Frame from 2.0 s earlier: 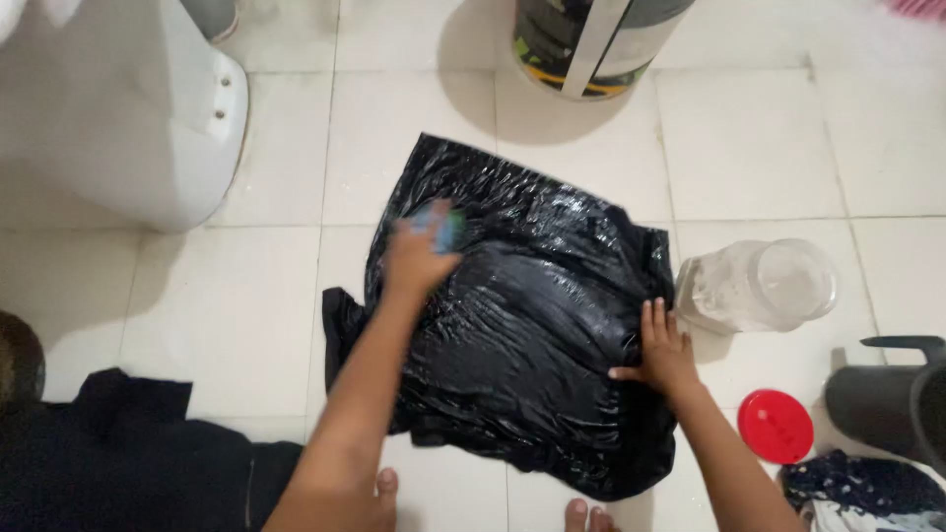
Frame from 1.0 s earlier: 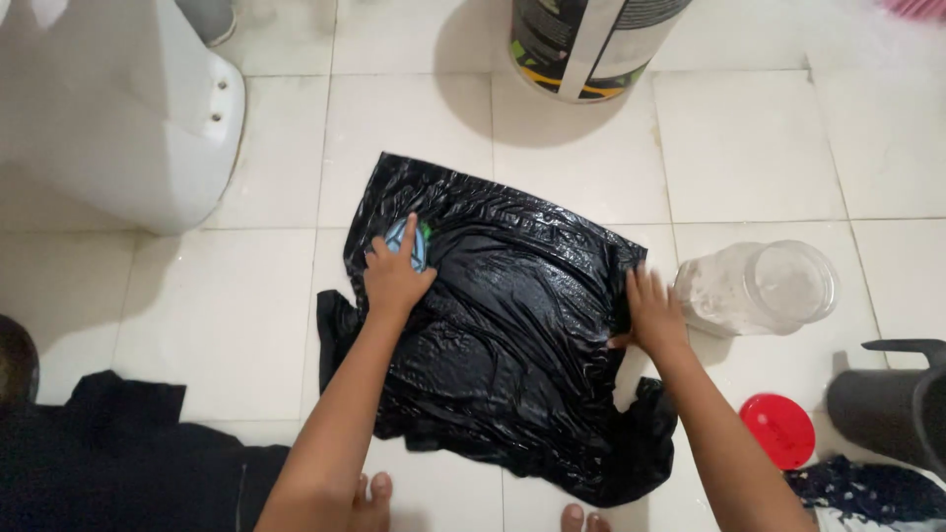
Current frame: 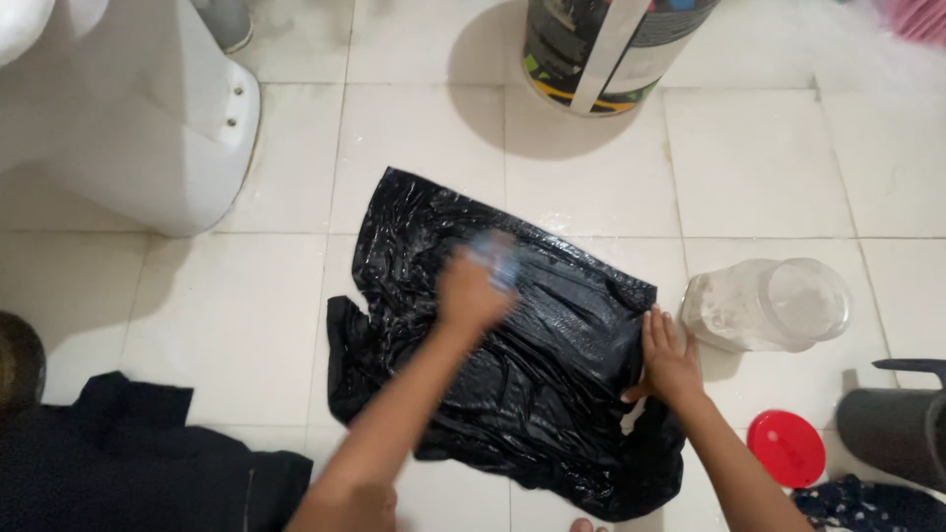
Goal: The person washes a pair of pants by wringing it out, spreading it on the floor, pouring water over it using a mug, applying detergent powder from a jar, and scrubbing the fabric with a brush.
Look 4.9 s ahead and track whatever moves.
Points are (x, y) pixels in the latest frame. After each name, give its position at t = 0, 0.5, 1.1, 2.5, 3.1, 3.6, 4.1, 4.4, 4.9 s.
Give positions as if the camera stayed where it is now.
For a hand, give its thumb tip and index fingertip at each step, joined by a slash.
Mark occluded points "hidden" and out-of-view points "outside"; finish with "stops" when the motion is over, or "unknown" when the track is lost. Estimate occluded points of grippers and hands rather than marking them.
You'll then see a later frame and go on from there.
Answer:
black shirt: (510, 347) (500, 347) (492, 346) (535, 338) (500, 304) (500, 313) (501, 337) (513, 319) (514, 329)
blue scrub brush with green bristles: (497, 263) (366, 250) (376, 275) (257, 309) stops
left hand: (504, 296)/(491, 256) (392, 272)/(363, 220) (388, 316)/(365, 255) (482, 321)/(468, 323) (496, 288)/(489, 286) (483, 312)/(474, 305) (479, 279)/(476, 280) (527, 304)/(523, 315) (525, 318)/(519, 334)
right hand: (629, 408)/(649, 313) (625, 405)/(643, 313) (620, 409)/(639, 314) (601, 337)/(618, 346) (522, 285)/(517, 288) (527, 312)/(517, 319) (548, 296)/(547, 293) (539, 314)/(531, 318) (545, 332)/(532, 334)

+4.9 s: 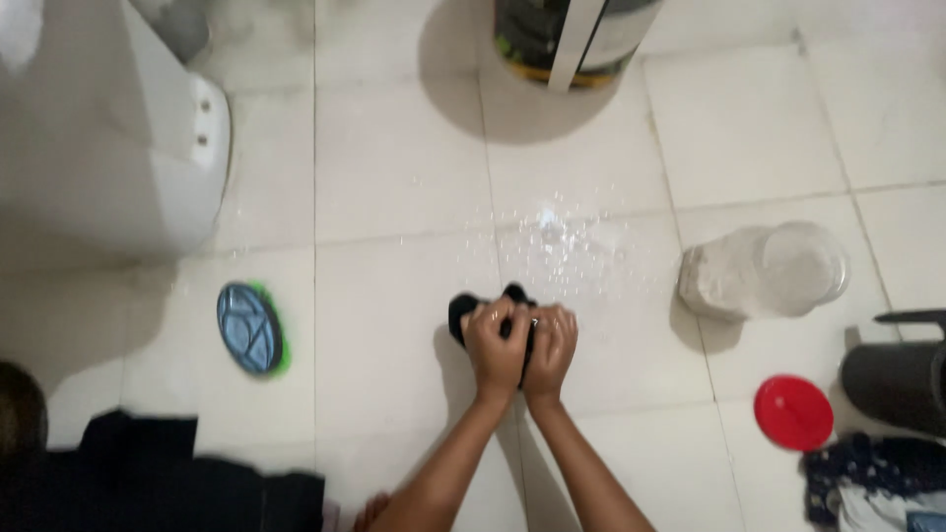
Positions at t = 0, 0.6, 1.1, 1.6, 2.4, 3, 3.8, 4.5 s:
black shirt: (510, 322) (508, 356) (496, 353) (506, 346) (502, 368) (504, 393) (494, 383) (503, 352)
left hand: (520, 310)/(515, 326) (498, 301)/(495, 307) (486, 322)/(482, 341) (513, 350)/(507, 317) (504, 301)/(492, 329) (505, 397)/(503, 360) (490, 325)/(486, 336) (517, 335)/(494, 297)
right hand: (543, 323)/(529, 325) (511, 304)/(509, 303) (504, 328)/(506, 340) (514, 362)/(524, 333) (522, 319)/(518, 317) (502, 407)/(515, 369) (505, 338)/(507, 336) (513, 338)/(527, 328)

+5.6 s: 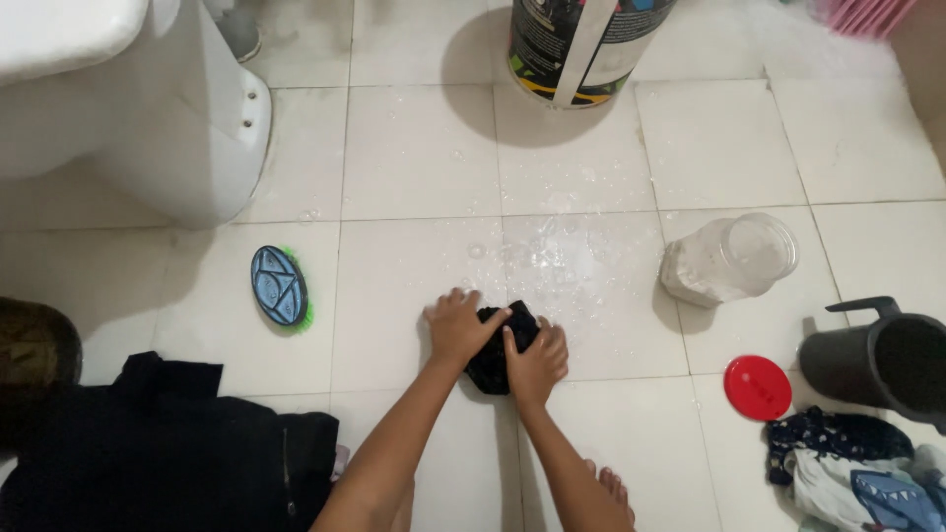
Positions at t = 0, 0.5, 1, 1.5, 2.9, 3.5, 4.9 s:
black shirt: (498, 349) (521, 312) (595, 368) (567, 418) (504, 492) (669, 531) hidden
left hand: (507, 314)/(475, 293) (505, 303)/(500, 271) (498, 170)/(505, 136) unknown
right hand: (505, 329)/(537, 316) (536, 289)/(553, 281) (668, 278)/(702, 238) (752, 262)/(764, 193) (588, 481)/(642, 251) (467, 398)/(540, 275) unknown

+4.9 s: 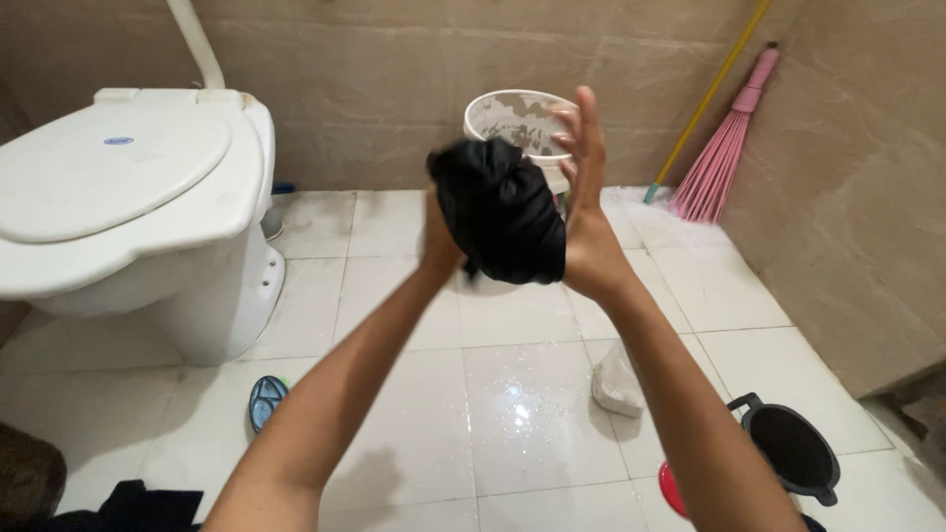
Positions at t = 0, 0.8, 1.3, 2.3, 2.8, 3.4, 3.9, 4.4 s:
black shirt: (500, 210) (504, 277) (481, 295) (497, 240) (498, 243) (477, 271) (488, 259) (501, 236)
left hand: (499, 199)/(481, 172) (463, 200)/(480, 201) (460, 278)/(466, 267) (478, 232)/(485, 183) (467, 193)/(465, 177) (454, 225)/(462, 219) (463, 251)/(472, 223) (485, 256)/(484, 218)
right hand: (498, 248)/(594, 110) (553, 301)/(492, 274) (493, 331)/(506, 254) (520, 274)/(514, 208) (530, 250)/(461, 268) (471, 322)/(506, 237) (500, 288)/(517, 243) (522, 270)/(537, 224)

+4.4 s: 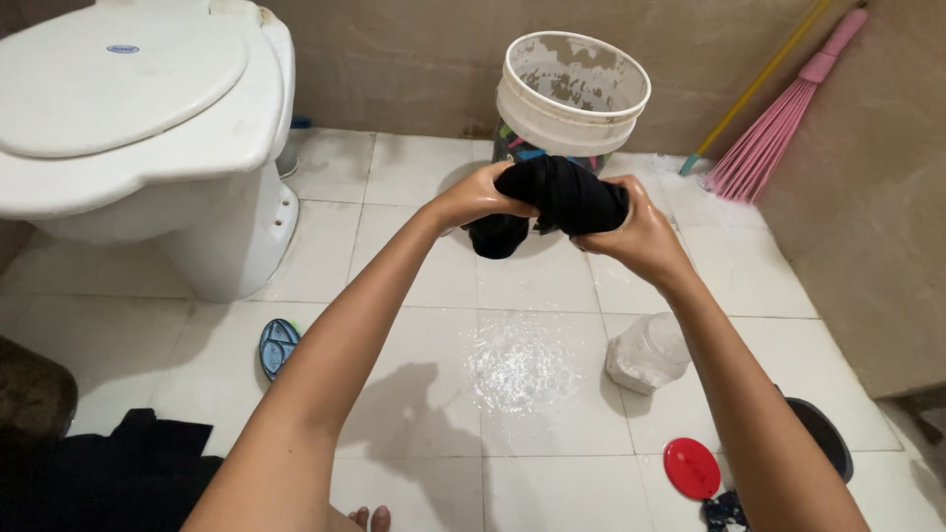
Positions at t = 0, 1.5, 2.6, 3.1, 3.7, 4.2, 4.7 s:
black shirt: (554, 199) (540, 213) (522, 233) (554, 214) (518, 171) (564, 190) (550, 240)
left hand: (534, 220)/(535, 176) (496, 142)/(531, 140) (552, 163)/(539, 168) (589, 164)/(539, 149) (506, 86)/(503, 82) (549, 129)/(576, 89) (588, 209)/(588, 191)
right hand: (576, 241)/(598, 191) (582, 204)/(504, 226) (482, 265)/(500, 241) (511, 251)/(543, 214) (591, 180)/(581, 169) (659, 193)/(548, 193) (516, 280)/(525, 260)

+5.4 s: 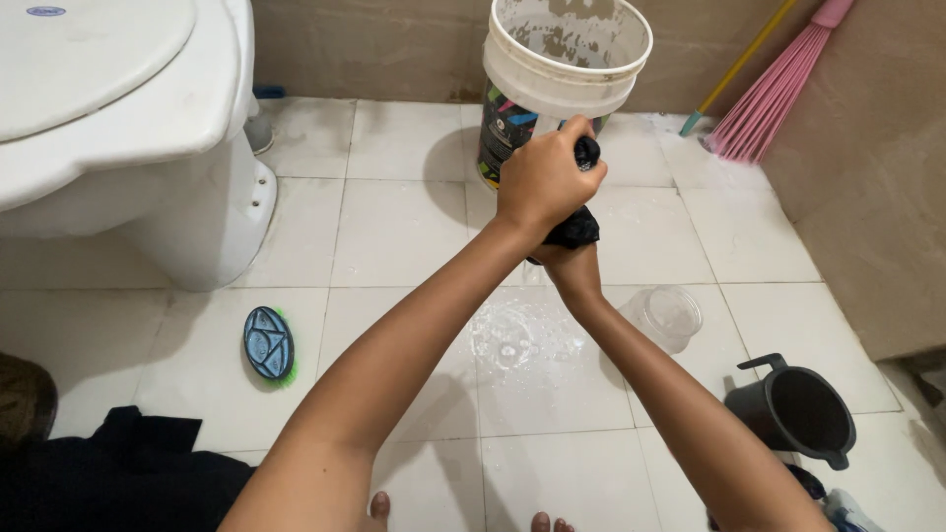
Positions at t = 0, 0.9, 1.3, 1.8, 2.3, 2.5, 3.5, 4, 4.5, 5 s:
black shirt: (573, 214) (664, 240) outside outside outside hidden hidden hidden hidden hidden
black pants: (133, 473) (133, 473) (133, 473) (133, 473) (133, 473) (133, 473) outside outside (524, 260) (600, 286)
left hand: (601, 165)/(588, 140) (674, 247)/(666, 204) outside (807, 444)/(809, 422) (619, 366)/(614, 350) (549, 329)/(552, 319) outside outside (391, 415)/(383, 258) outside
right hand: (521, 236)/(539, 223) (740, 226)/(725, 218) outside outside (768, 338)/(755, 312) (677, 301)/(662, 277) outside outside outside (669, 236)/(661, 199)

